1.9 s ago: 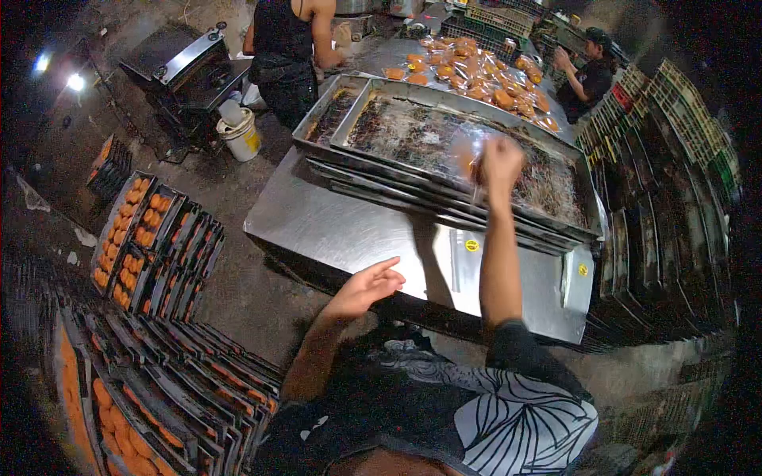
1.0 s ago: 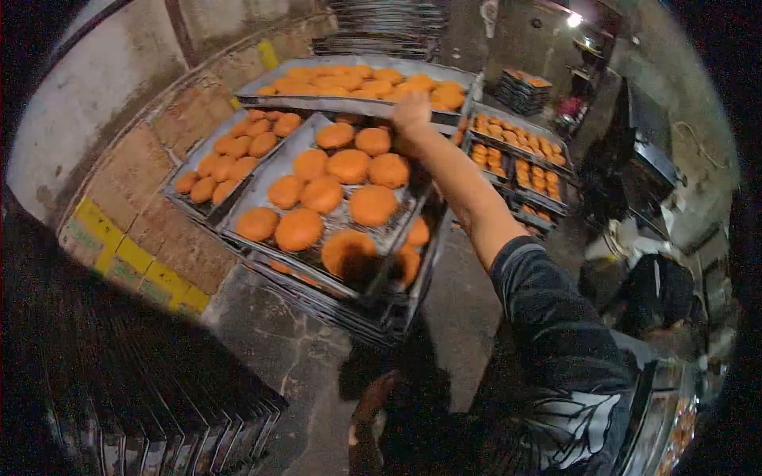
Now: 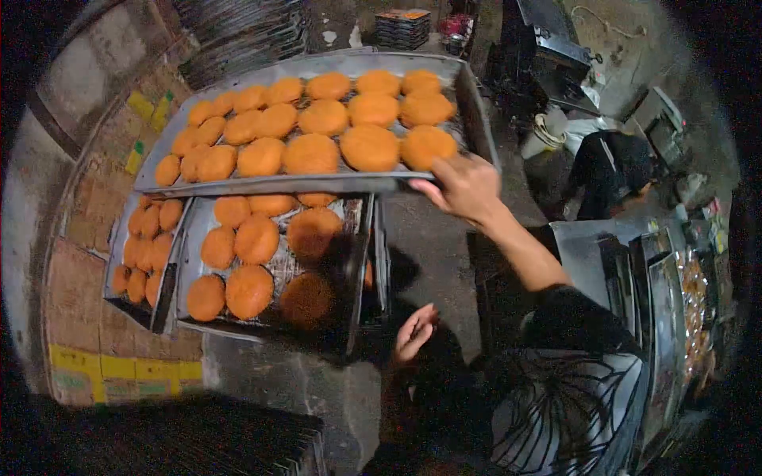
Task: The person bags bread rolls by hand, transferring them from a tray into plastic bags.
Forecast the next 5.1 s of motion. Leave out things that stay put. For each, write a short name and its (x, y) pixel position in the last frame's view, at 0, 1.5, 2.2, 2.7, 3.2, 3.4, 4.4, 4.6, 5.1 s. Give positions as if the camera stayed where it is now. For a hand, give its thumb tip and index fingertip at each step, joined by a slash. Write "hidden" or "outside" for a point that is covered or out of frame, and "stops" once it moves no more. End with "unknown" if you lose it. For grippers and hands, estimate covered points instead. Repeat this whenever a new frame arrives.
metal baking tray: (312, 131) (539, 182) (577, 195) stops
bread roll: (429, 148) (562, 287) (613, 306) (613, 306) (613, 306) (613, 282) (564, 179) (660, 139) hidden
bread roll: (370, 148) (540, 241) (596, 266) stops
bread roll: (426, 108) (599, 274) (636, 294) stops
bread roll: (312, 156) (514, 200) (544, 159) stops
bread roll: (261, 159) (493, 152) (523, 126) stops
bread roll: (323, 118) (550, 188) (605, 212) stops
bread roll: (373, 109) (577, 228) (622, 251) stops
bread roll: (421, 83) (620, 263) (650, 280) stops
bread roll: (275, 121) (532, 155) (583, 166) stops
bread roll: (217, 164) (481, 116) (514, 102) stops
bread roll: (379, 83) (602, 225) (640, 240) stops
clear plastic bag: hidden hidden (490, 248) (455, 288) (527, 142) (509, 112) (561, 184) (660, 139) hidden
clear plastic bag: hidden hidden hidden hidden hidden hidden hidden (482, 266) (464, 303)
left hand: (430, 324)/(430, 304) (470, 191)/(479, 200) (464, 254)/(470, 260) (460, 296)/(462, 296) (524, 133)/(534, 138) (505, 106)/(515, 111) (506, 213)/(520, 222) (451, 279)/(463, 278) (460, 293)/(458, 294)
right hand: (419, 182)/(444, 177) (524, 253)/(538, 297) (470, 267)/(467, 275) (444, 310)/(453, 309) (581, 227)/(598, 233) (604, 263)/(616, 275) (588, 201)/(586, 206) (594, 165)/(620, 170) (459, 295)/(462, 300)

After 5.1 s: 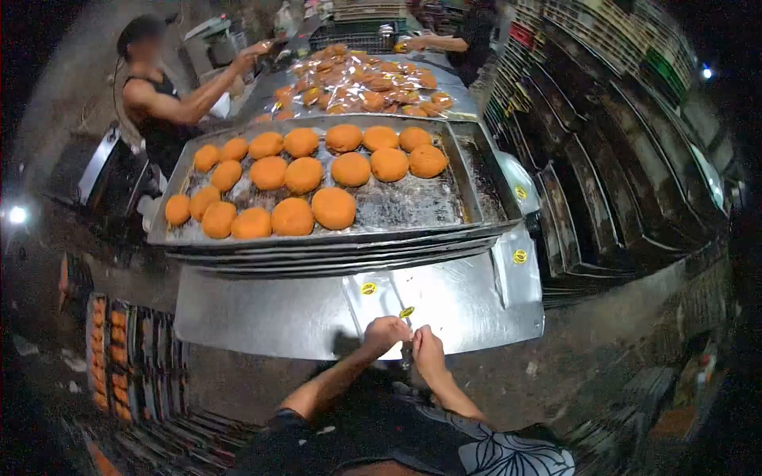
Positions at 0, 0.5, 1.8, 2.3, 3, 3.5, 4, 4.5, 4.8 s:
bread roll: (427, 161) (427, 161) (427, 161) (427, 161) (427, 161) (377, 180) (267, 216) (303, 237) (357, 209)
clear plastic bag: (406, 321) (274, 237) hidden hidden hidden hidden hidden hidden hidden
clear plastic bag: hidden hidden (370, 299) (380, 295) (364, 178) (215, 211) (232, 210) (295, 229) (362, 207)
left hand: (408, 328)/(405, 329) (257, 235)/(264, 226) (377, 323)/(378, 318) (402, 310)/(401, 308) (341, 230)/(330, 205) (201, 217)/(207, 203) (235, 221)/(236, 205) (305, 245)/(317, 228) (379, 320)/(377, 296)
right hand: (412, 330)/(414, 326) (316, 239)/(317, 227) (364, 313)/(365, 303) (403, 312)/(406, 311) (384, 199)/(360, 185) (379, 192)/(385, 168) (289, 249)/(286, 187) (310, 262)/(357, 213) (376, 186)/(378, 194)

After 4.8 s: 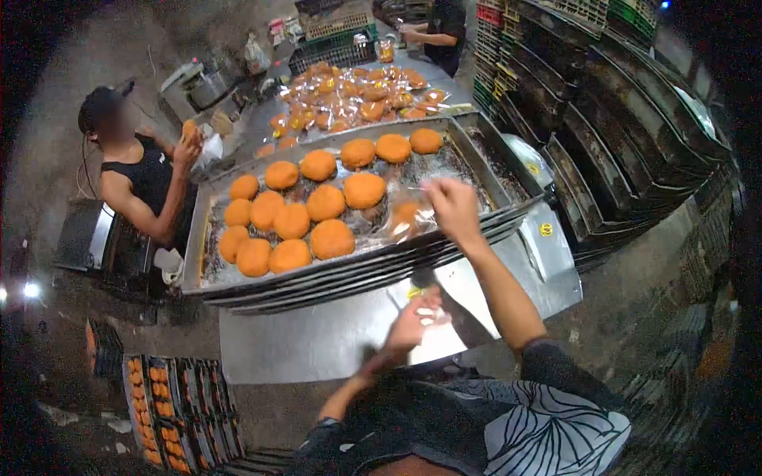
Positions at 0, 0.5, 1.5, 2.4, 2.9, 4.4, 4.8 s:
bread roll: (332, 239) (332, 239) (304, 233) (359, 79) hidden hidden hidden
bread roll: (290, 256) (290, 256) (290, 256) (290, 256) (290, 256) (302, 239) (335, 87)
clear plastic bag: (419, 302) (450, 307) (209, 302) (359, 79) hidden hidden hidden
clear plastic bag: hidden hidden hidden (412, 305) (437, 310) (290, 236) (335, 87)
left hand: (440, 318)/(432, 296) (441, 319)/(444, 313) (211, 303)/(212, 287) (433, 333)/(431, 331) (442, 312)/(441, 309) (325, 264)/(338, 247) (426, 338)/(423, 325)
right hand: (419, 191)/(421, 199) (438, 326)/(441, 324) (308, 252)/(304, 232) (381, 201)/(383, 187) (451, 312)/(454, 314) (325, 240)/(328, 224) (364, 264)/(359, 246)

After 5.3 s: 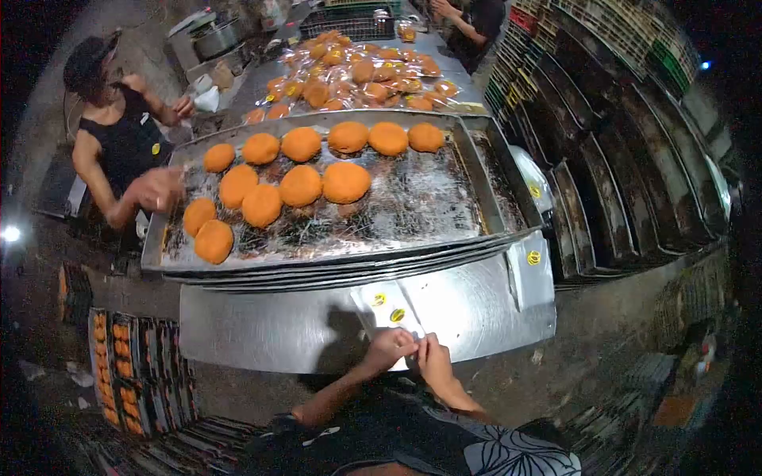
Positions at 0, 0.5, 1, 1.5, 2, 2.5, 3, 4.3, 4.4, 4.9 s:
bread roll: (300, 186) (300, 186) (233, 253) (343, 235) hidden hidden hidden hidden hidden hidden
bread roll: (345, 182) (345, 182) (345, 182) (345, 182) (345, 182) (345, 182) (345, 182) (346, 227) (375, 174) hidden
clear plastic bag: (402, 325) (239, 259) (197, 248) (346, 235) hidden hidden hidden hidden hidden hidden
clear plastic bag: hidden hidden hidden hidden (396, 326) (361, 228) (211, 238) (343, 236) (371, 179) hidden
left hand: (411, 342)/(407, 341) (228, 266)/(234, 253) (201, 263)/(201, 233) (376, 322)/(374, 307) (395, 332)/(398, 327) (371, 309)/(364, 290) (210, 239)/(217, 232) (364, 312)/(368, 299) (390, 335)/(388, 322) (397, 327)/(400, 329)
right hand: (416, 340)/(422, 342) (278, 234)/(279, 217) (251, 287)/(233, 237) (352, 201)/(361, 186) (395, 351)/(401, 347) (403, 255)/(378, 246) (274, 244)/(274, 224) (366, 231)/(371, 218) (378, 163)/(384, 155) (403, 341)/(407, 340)

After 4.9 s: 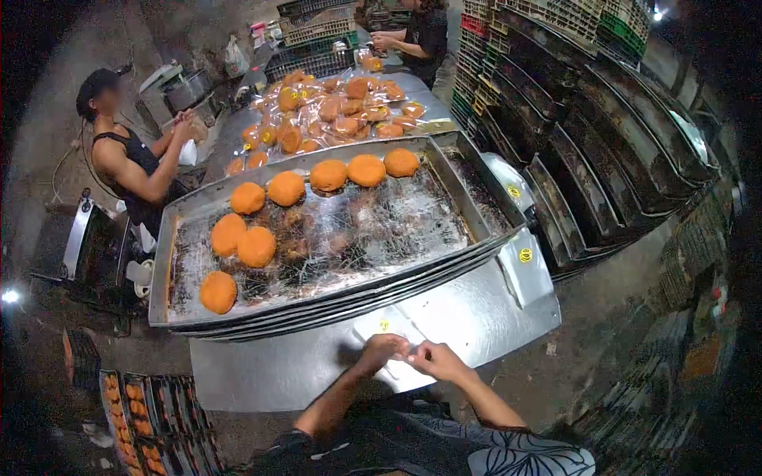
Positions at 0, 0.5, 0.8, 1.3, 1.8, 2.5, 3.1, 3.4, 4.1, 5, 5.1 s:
bread roll: (401, 162) (401, 162) (400, 163) (307, 275) (321, 308) hidden hidden hidden hidden hidden hidden
bread roll: (256, 246) (256, 246) (256, 246) (256, 246) (256, 246) (256, 246) (256, 246) (249, 243) (314, 303) hidden hidden
clear plastic bag: (402, 347) (354, 242) (222, 282) (234, 285) (301, 304) hidden hidden hidden hidden hidden hidden
clear plastic bag: hidden hidden hidden hidden hidden (405, 347) (255, 319) (175, 343) (313, 308) hidden hidden
clear plastic bag: hidden hidden hidden hidden hidden hidden hidden hidden hidden (404, 372) (381, 366)
left hand: (406, 346)/(409, 348) (362, 283)/(338, 260) (218, 292)/(221, 274) (237, 296)/(226, 278) (317, 315)/(331, 295) (409, 353)/(413, 353) (264, 333)/(264, 317) (165, 349)/(170, 332) (341, 346)/(350, 330) (402, 365)/(400, 360) (390, 365)/(388, 361)
right hand: (414, 357)/(418, 356) (409, 261)/(374, 255) (376, 158)/(383, 145) (310, 291)/(305, 247) (338, 336)/(366, 273) (412, 365)/(412, 358) (295, 326)/(274, 316) (240, 255)/(248, 228) (339, 316)/(351, 291) (406, 371)/(407, 360) (392, 359)/(388, 346)

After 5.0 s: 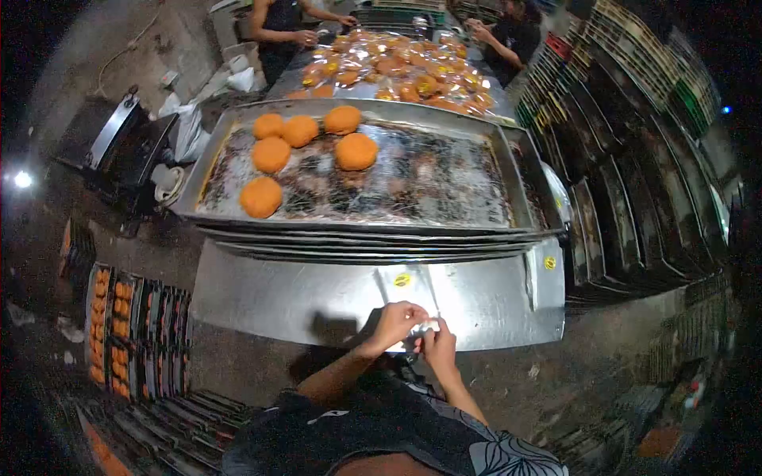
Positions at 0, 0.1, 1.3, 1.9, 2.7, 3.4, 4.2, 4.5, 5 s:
bread roll: (261, 196) (261, 196) (255, 240) (413, 86) hidden hidden hidden hidden hidden
bread roll: (355, 151) (355, 151) (355, 151) (355, 151) (355, 151) (275, 171) (388, 212) (429, 50) hidden
clear plastic bag: (423, 326) (406, 311) (225, 198) (416, 86) hidden hidden hidden hidden hidden
clear plastic bag: hidden hidden hidden (401, 294) (421, 217) (247, 178) (389, 217) (429, 50) hidden
left hand: (424, 317)/(423, 312) (417, 311)/(416, 307) (222, 224)/(237, 197) (414, 325)/(408, 320) (406, 284)/(408, 270) (236, 184)/(232, 173) (401, 267)/(407, 262) (407, 325)/(410, 319) (415, 320)/(418, 314)
right hand: (425, 325)/(427, 316) (418, 307)/(416, 296) (258, 253)/(251, 195) (405, 162)/(416, 143) (441, 242)/(423, 228) (295, 202)/(293, 153) (412, 207)/(417, 196) (403, 216)/(416, 200) (426, 317)/(427, 324)

